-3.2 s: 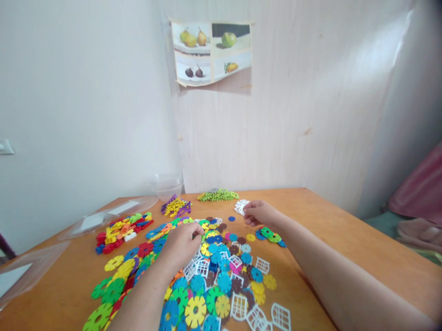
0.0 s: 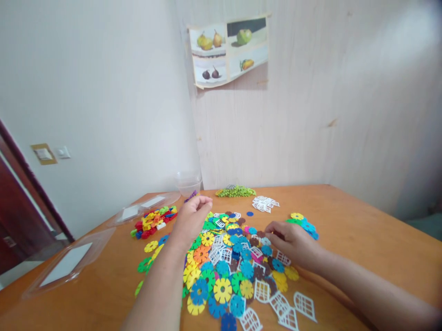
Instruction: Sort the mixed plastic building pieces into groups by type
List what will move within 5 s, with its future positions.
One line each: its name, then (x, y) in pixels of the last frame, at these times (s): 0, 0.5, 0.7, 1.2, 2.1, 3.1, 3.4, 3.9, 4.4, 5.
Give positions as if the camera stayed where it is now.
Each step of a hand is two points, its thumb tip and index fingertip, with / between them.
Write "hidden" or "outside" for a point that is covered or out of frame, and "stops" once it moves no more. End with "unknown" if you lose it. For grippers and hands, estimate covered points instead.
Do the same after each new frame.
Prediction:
white plastic lattice window piece: hidden hidden hidden (246, 252) (246, 252) (246, 252) (246, 252) (244, 254) (254, 204) hidden
left hand: (212, 203)/(213, 203) (213, 216)/(213, 220) (218, 219)/(217, 225) (222, 223)/(220, 230) (224, 225)/(225, 233) (221, 222)/(221, 230) stops
right hand: (269, 235)/(268, 239) (289, 301)/(261, 251) (268, 286)/(253, 246) (256, 247)/(253, 247) (255, 240)/(254, 249) (264, 202)/(263, 198) (259, 214)/(260, 214) (248, 261)/(251, 247) (251, 210)/(254, 211) (259, 228)/(261, 226)

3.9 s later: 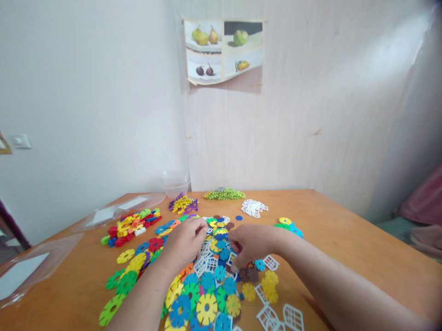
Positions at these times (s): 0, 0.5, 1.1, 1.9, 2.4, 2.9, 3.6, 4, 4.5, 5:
white plastic lattice window piece: (232, 263) (244, 209) hidden hidden hidden hidden hidden hidden hidden hidden
left hand: (206, 227)/(205, 235) (206, 227)/(206, 234) (207, 229)/(207, 237) (195, 214)/(196, 219) (123, 205)/(135, 205) (120, 214)/(133, 212) (150, 211)/(158, 213) (156, 211)/(163, 213) (160, 212)/(165, 213) (172, 212)/(174, 214)
right hand: (237, 271)/(240, 255) (241, 214)/(244, 216) (249, 234)/(250, 231) (235, 252)/(236, 244) (213, 248)/(213, 236) (154, 329)/(146, 268) (194, 248)/(190, 246) (169, 265)/(184, 240) (175, 262)/(175, 251) (214, 231)/(213, 228)

